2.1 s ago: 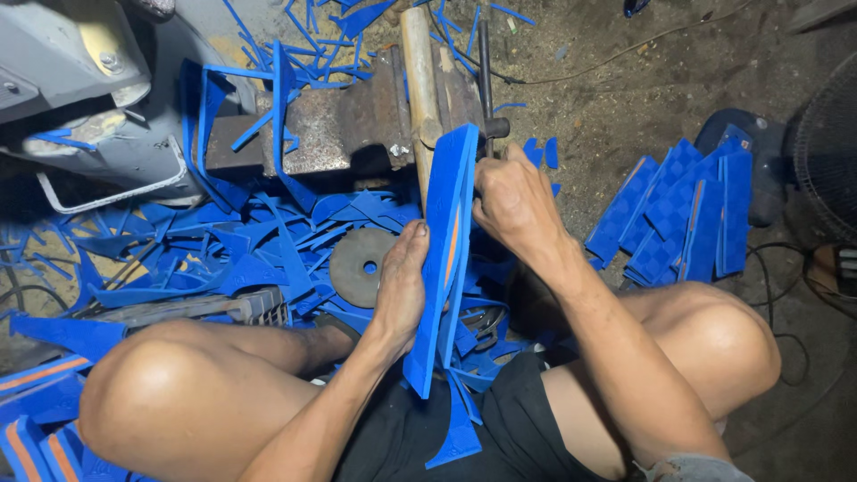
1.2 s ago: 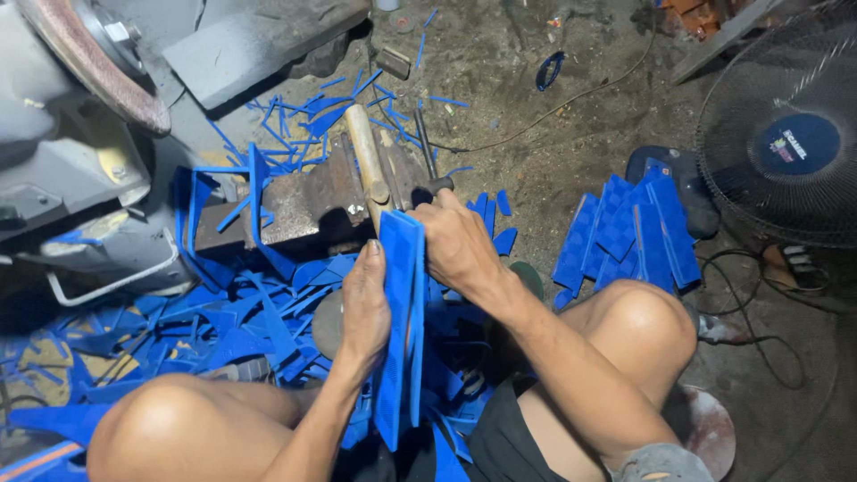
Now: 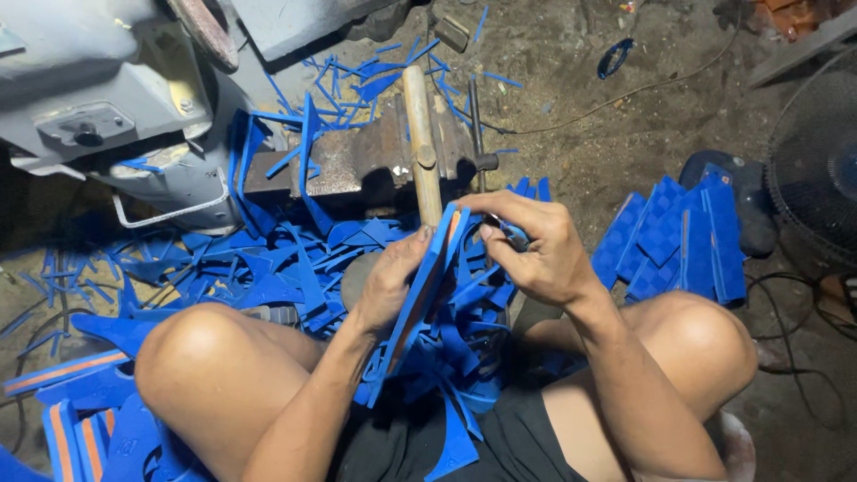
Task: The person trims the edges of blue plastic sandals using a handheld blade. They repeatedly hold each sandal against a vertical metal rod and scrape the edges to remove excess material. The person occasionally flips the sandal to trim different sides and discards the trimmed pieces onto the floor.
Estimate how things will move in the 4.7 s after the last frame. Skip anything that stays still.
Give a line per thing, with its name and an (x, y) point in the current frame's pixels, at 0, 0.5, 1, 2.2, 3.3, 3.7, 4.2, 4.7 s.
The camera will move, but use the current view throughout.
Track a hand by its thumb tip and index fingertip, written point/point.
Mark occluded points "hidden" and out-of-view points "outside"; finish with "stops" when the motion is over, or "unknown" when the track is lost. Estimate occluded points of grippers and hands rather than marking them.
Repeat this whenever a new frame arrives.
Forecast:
blue foam sandal piece with orange stripe: (420, 297) (417, 302) (410, 293) (375, 187) (383, 195) (381, 203) (386, 211) (405, 220)
small knife with blue handle: (510, 233) (481, 248) (497, 220) (521, 204) (503, 242) hidden hidden hidden
left hand: (422, 229)/(449, 260) (430, 253)/(454, 283) (426, 251)/(447, 269) (420, 229)/(452, 216) (339, 178)/(369, 182) (336, 188)/(366, 181) (356, 197)/(384, 189) (379, 203)/(406, 203)
right hand: (490, 236)/(470, 210) (479, 264)/(460, 250) (459, 234)/(459, 220) (521, 157)/(513, 173) (438, 246)/(424, 225) (433, 290)/(419, 276) (429, 274)/(426, 269) (427, 264)/(430, 249)

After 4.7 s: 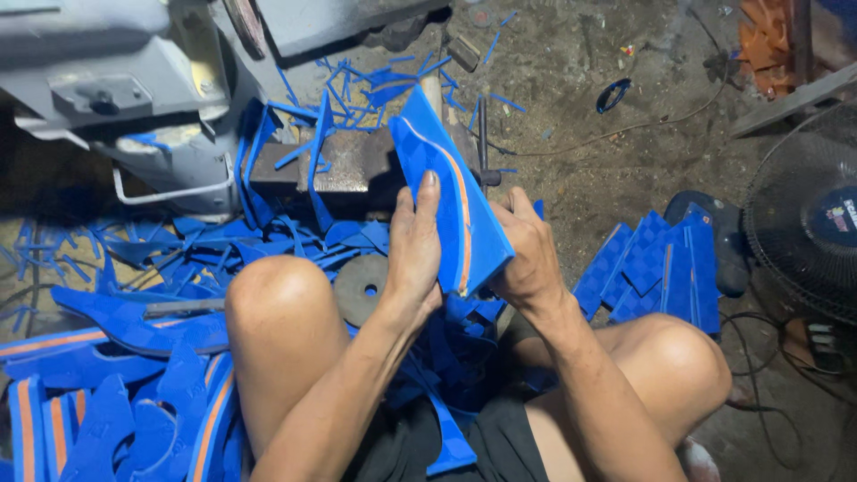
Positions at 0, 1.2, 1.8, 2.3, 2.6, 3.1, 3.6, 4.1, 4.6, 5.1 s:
blue foam sandal piece with orange stripe: (446, 198) (452, 230) (443, 235) (442, 250) (440, 250) (432, 252) (439, 251) (434, 259) (432, 262) (418, 265)
left hand: (426, 179)/(445, 182) (430, 209)/(451, 221) (423, 212)/(442, 223) (421, 230)/(440, 239) (419, 230)/(433, 240) (423, 192)/(434, 207) (441, 198)/(452, 207) (439, 205)/(446, 225) (442, 211)/(443, 217) (422, 215)/(439, 241)
right hand: (467, 240)/(471, 226) (466, 235)/(464, 224) (449, 207)/(454, 201) (457, 197)/(454, 191) (457, 190)/(460, 184) (445, 197)/(452, 192) (467, 213)/(480, 207) (461, 214)/(476, 212) (462, 224)/(468, 212) (484, 217)/(486, 210)

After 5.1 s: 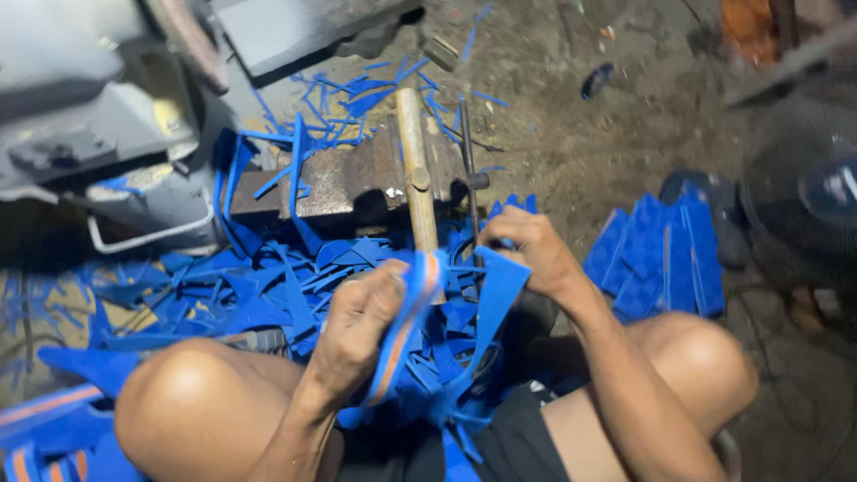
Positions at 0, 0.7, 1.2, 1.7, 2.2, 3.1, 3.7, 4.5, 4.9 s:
blue foam sandal piece with orange stripe: (404, 325) (475, 229) (423, 243) (422, 240) (417, 238) (423, 234) (448, 221) (498, 228) (468, 218)
small knife with blue handle: hidden (529, 234) (493, 265) (446, 217) (433, 216) (460, 277) (479, 321) (524, 346) (574, 248)
left hand: (403, 272)/(426, 292) (422, 261)/(452, 273) (399, 263)/(418, 273) (402, 263)/(418, 277) (391, 261)/(413, 267) (392, 259)/(412, 265) (402, 248)/(426, 255) (421, 248)/(434, 247) (424, 257)/(443, 247)
right hand: (477, 252)/(478, 244) (505, 232)/(491, 222) (483, 268)/(497, 260) (444, 220)/(445, 215) (436, 225)/(436, 218) (431, 237)/(423, 248) (438, 262)/(447, 282) (475, 300)/(479, 320) (558, 221)/(547, 196)

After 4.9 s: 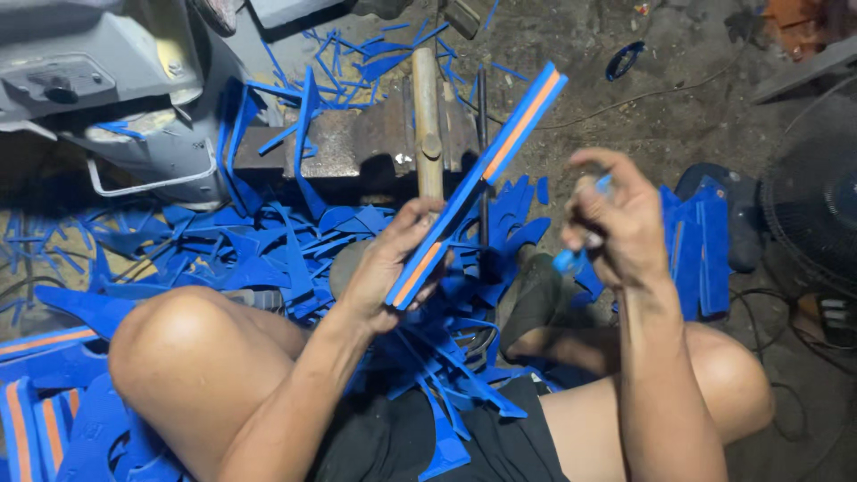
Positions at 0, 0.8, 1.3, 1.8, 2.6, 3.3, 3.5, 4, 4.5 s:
blue foam sandal piece with orange stripe: (475, 185) (421, 191) (423, 257) (420, 254) (421, 255) (427, 253) (431, 251) (439, 246) (451, 245)
small knife with blue handle: (585, 224) (521, 271) (471, 209) (447, 200) hidden hidden (461, 285) (466, 303) (485, 331)
left hand: (426, 221)/(446, 214) (376, 193)/(397, 182) (404, 238)/(419, 251) (398, 233)/(415, 242) (397, 236)/(422, 240) (403, 224)/(425, 235) (407, 220)/(430, 231) (409, 215)/(430, 226) (418, 215)/(441, 218)
right hand: (572, 193)/(562, 167) (485, 273)/(500, 238) (471, 212)/(472, 208) (447, 201)/(449, 200) (439, 208)/(446, 213) (451, 218)/(434, 214) (453, 218)/(433, 213) (452, 229)/(437, 242) (453, 262)/(455, 284)

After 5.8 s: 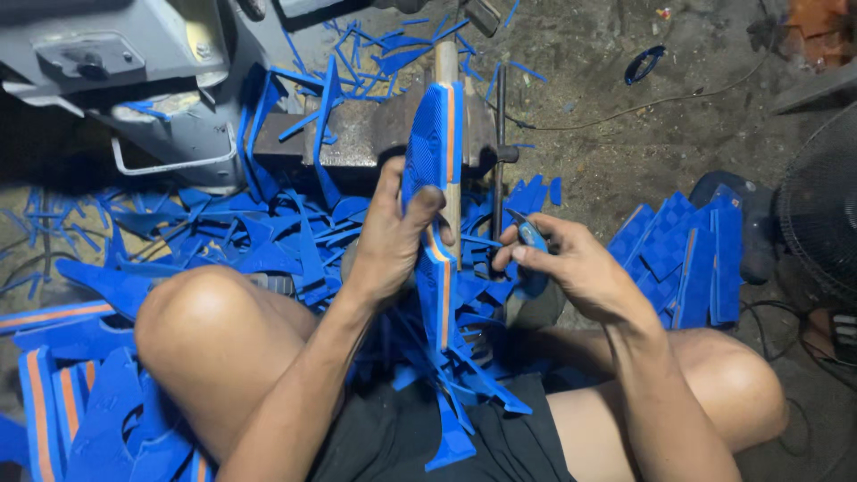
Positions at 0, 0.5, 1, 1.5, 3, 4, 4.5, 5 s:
blue foam sandal piece with orange stripe: (434, 221) (454, 251) (463, 258) (468, 271) (411, 128) (389, 149) (427, 159) (433, 176)
small knife with blue handle: (530, 244) (513, 228) (492, 223) (499, 216) (565, 182) (454, 272) (461, 235) (544, 187)
left hand: (434, 190)/(434, 170) (456, 195)/(456, 178) (468, 204)/(465, 183) (477, 216)/(471, 192) (379, 171)/(445, 151) (363, 157)/(389, 154) (399, 176)/(429, 180) (404, 193)/(428, 194)
right hand: (520, 246)/(513, 238) (504, 228)/(501, 202) (494, 229)/(492, 197) (504, 224)/(501, 191) (533, 184)/(529, 182) (459, 274)/(453, 252) (458, 239)/(461, 223) (537, 190)/(529, 187)

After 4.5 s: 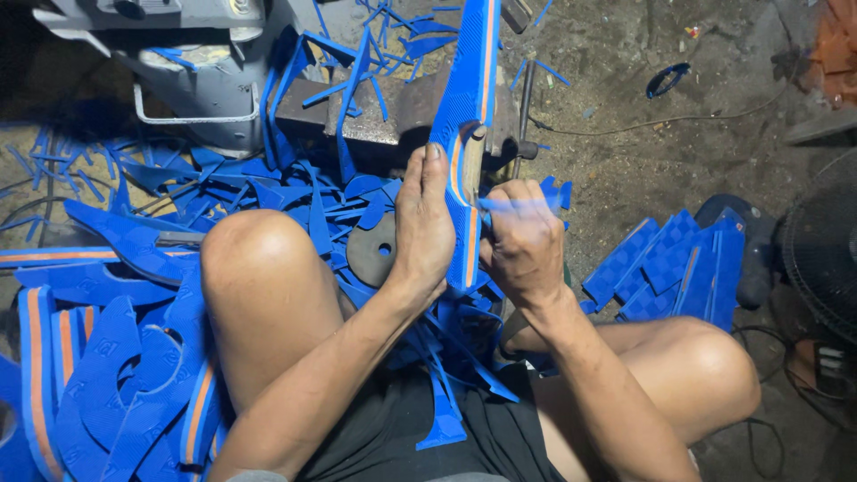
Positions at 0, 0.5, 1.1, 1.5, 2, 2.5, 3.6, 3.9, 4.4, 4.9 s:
blue foam sandal piece with orange stripe: (459, 138) (460, 157) (349, 155) stops
small knife with blue handle: (485, 217) (570, 180) (585, 198) (594, 206) (591, 202) hidden (674, 239) (670, 254) (692, 281) (693, 281)
gray grinding disc with center hole: (382, 249) (382, 249) (382, 249) (393, 250) (402, 254) (431, 295) (694, 116) (673, 131) (690, 171) (681, 174)
left hand: (432, 149)/(460, 158) (434, 168)/(455, 173) (366, 103)/(325, 76) (382, 236)/(350, 220) (406, 247)/(374, 233) (418, 299)/(400, 270) (301, 184)/(257, 182) (362, 227)/(306, 207) (504, 245)/(505, 221) (484, 222)/(486, 221)
right hand: (481, 221)/(487, 204) (562, 182)/(554, 179) (560, 194)/(564, 191) (580, 197)/(604, 193) (573, 198)/(590, 194) (568, 188)/(571, 179) (743, 182)/(733, 213) (740, 183)/(721, 202) (753, 215)/(731, 217) (750, 221)/(729, 207)

